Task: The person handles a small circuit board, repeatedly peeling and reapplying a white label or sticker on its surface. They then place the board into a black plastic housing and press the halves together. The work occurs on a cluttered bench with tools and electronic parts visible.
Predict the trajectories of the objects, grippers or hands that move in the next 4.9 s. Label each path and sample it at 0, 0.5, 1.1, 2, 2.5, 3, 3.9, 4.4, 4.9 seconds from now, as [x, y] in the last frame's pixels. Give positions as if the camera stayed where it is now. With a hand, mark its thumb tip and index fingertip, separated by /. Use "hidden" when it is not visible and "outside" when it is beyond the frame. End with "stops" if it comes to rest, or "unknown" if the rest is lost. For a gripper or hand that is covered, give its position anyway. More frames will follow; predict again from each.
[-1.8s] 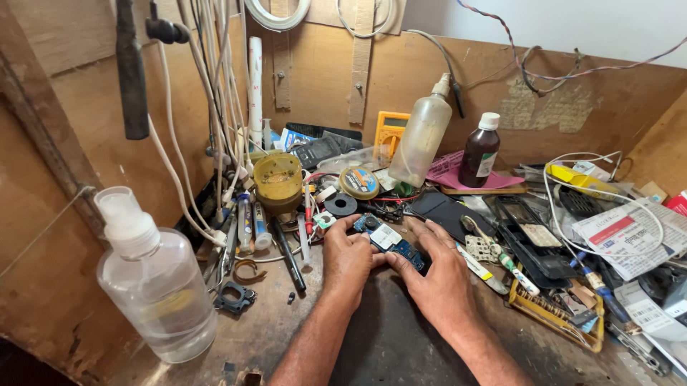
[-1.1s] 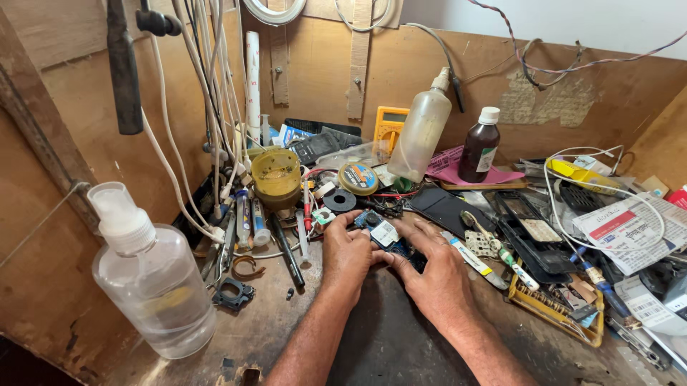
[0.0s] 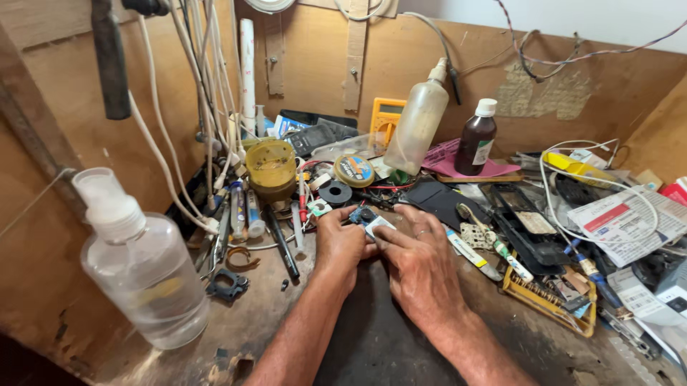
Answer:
small blue circuit board: [377, 228] [382, 233] [385, 234] [391, 239] [407, 225] [394, 238] [388, 223] [396, 227] [391, 230]
white printed label piece: [378, 226] [378, 227] [383, 225] [387, 227] [404, 214] [390, 230] [387, 219] stops
left hand: [364, 232]/[361, 209] [358, 229]/[356, 207] [381, 228]/[373, 213] [389, 236]/[384, 214] [381, 206]/[392, 198] [373, 206]/[382, 193] [372, 208]/[379, 203] [364, 202]/[382, 206] [361, 204]/[378, 207]
right hand: [389, 256]/[379, 234] [401, 230]/[403, 216] [404, 228]/[401, 234] [401, 232]/[398, 236] [422, 223]/[415, 221] [410, 229]/[414, 220] [393, 241]/[396, 219] [384, 247]/[412, 204] [413, 252]/[402, 221]

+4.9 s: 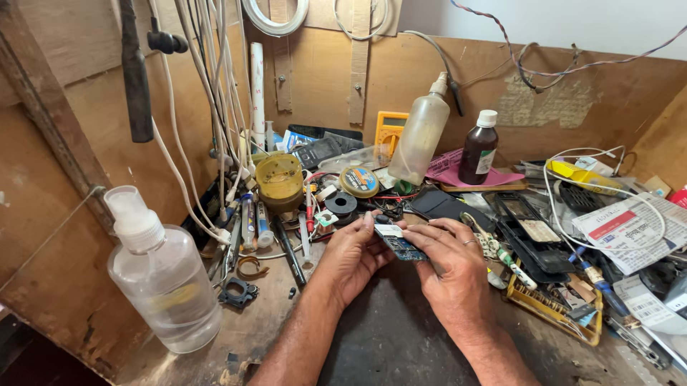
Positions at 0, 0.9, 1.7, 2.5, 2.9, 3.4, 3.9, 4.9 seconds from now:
small blue circuit board: [396, 239] [395, 241] [397, 246] [395, 245] [404, 245] [407, 244] [412, 253] [409, 248]
white printed label piece: [389, 231] [387, 233] [393, 234] [394, 234] [402, 235] [404, 235] [409, 243] [406, 236]
left hand: [366, 214]/[384, 216] [366, 216]/[385, 214] [388, 232]/[382, 209] [391, 233]/[386, 204] [401, 237]/[395, 198] [385, 222]/[391, 215] [390, 230]/[396, 219] [385, 228]/[387, 218]
right hand: [417, 260]/[406, 230] [413, 258]/[402, 234] [432, 239]/[422, 229] [403, 247]/[405, 240] [415, 244]/[415, 244] [420, 240]/[416, 237] [426, 231]/[422, 228] [428, 233]/[428, 226]

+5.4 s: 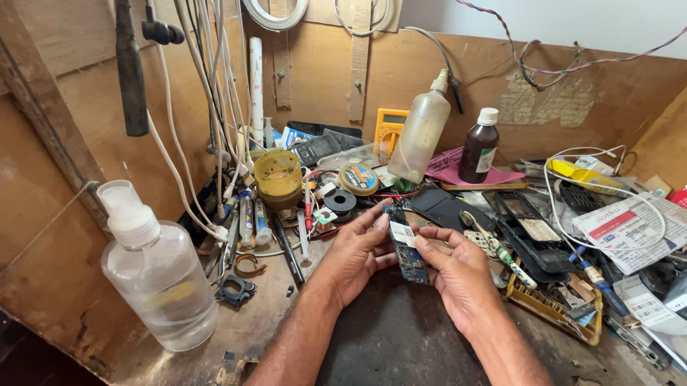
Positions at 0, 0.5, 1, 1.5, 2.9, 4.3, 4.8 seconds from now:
small blue circuit board: [406, 243] [399, 243] [401, 246] [400, 242] [399, 243] [402, 248] [390, 236]
left hand: [385, 218]/[393, 203] [379, 218]/[388, 205] [386, 221]/[389, 202] [388, 222]/[389, 202] [374, 216]/[386, 210] [383, 217]/[395, 219] [370, 212]/[389, 218]
right hand: [423, 240]/[422, 232] [412, 239]/[415, 232] [402, 249]/[402, 238] [405, 248]/[406, 237] [410, 245]/[412, 234] [412, 252]/[412, 240] [417, 243]/[416, 230]

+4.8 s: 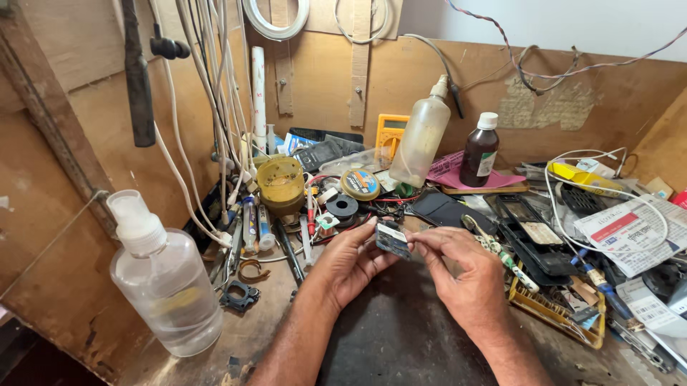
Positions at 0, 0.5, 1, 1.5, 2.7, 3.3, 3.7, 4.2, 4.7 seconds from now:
small blue circuit board: [392, 240] [393, 244] [393, 242] [388, 247] [414, 243] stops
white printed label piece: [392, 233] [392, 235] [391, 232] [386, 237] [409, 242] [408, 242] [408, 242] [409, 248] [437, 274]
left hand: [372, 217]/[391, 223] [375, 220]/[387, 224] [372, 218]/[385, 219] [377, 230]/[378, 217] [394, 226]/[400, 227] [392, 226]/[401, 228] [392, 226]/[400, 227] [389, 224]/[396, 226] [389, 218]/[393, 233]
right hand: [419, 247]/[418, 234] [413, 255]/[408, 238] [416, 256]/[410, 233] [405, 250]/[409, 235] [427, 246]/[433, 237] [423, 243]/[429, 235] [424, 243]/[430, 234] [416, 248]/[429, 240] [449, 266]/[445, 257]

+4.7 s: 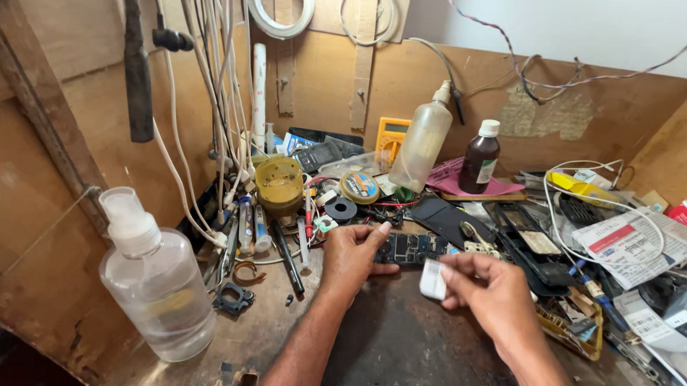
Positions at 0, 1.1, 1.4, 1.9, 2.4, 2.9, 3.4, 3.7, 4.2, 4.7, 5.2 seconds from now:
small blue circuit board: [410, 249] [411, 248] [407, 246] [406, 246] [406, 246] [405, 246] [406, 247] [406, 247] [407, 248] [391, 248] [389, 249]
white printed label piece: [434, 280] [415, 247] [407, 243] [405, 245] [404, 245] [402, 246] [401, 246] [401, 246] [404, 246] hidden hidden
left hand: [387, 222]/[390, 237] [385, 236]/[387, 229] [385, 234]/[388, 228] [384, 235]/[390, 228] [385, 236]/[391, 229] [386, 235]/[392, 229] [385, 235]/[390, 230] stops
right hand: [446, 272]/[441, 263] [414, 263]/[419, 244] [409, 259]/[406, 230] [407, 261]/[404, 231] [406, 261]/[406, 234] [405, 262]/[401, 235] [405, 263]/[402, 235] [404, 260]/[402, 234] [409, 262]/[414, 227] [404, 267]/[397, 244] [397, 267]/[394, 237]

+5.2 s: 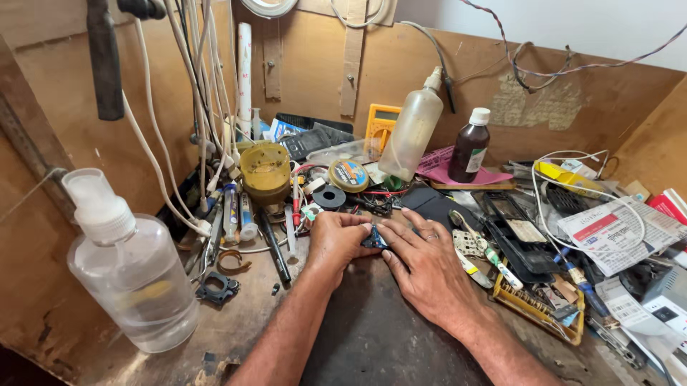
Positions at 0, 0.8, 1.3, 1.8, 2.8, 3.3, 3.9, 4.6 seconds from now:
small blue circuit board: [378, 238] [396, 248] [394, 253] [392, 252] [365, 236] [372, 247] stops
white printed label piece: hidden [389, 244] [389, 248] [387, 249] [364, 225] [372, 236] [377, 236] [377, 236]
flat white tool with blue and yellow markings: [470, 267] [470, 267] [470, 267] [470, 267] [470, 267] [453, 248] [452, 242] [427, 247]
left hand: [370, 225]/[373, 223] [367, 231]/[377, 219] [386, 250]/[382, 225] [384, 248]/[379, 221] [352, 215]/[343, 201] [363, 227]/[356, 210] [369, 231]/[364, 214] [371, 233]/[360, 209]
right hand: [386, 256]/[383, 226] [407, 241]/[411, 235] [404, 247]/[413, 245] [397, 250]/[406, 242] [554, 215]/[538, 214] [446, 257]/[462, 249] [451, 246]/[466, 250] [443, 254]/[459, 254]

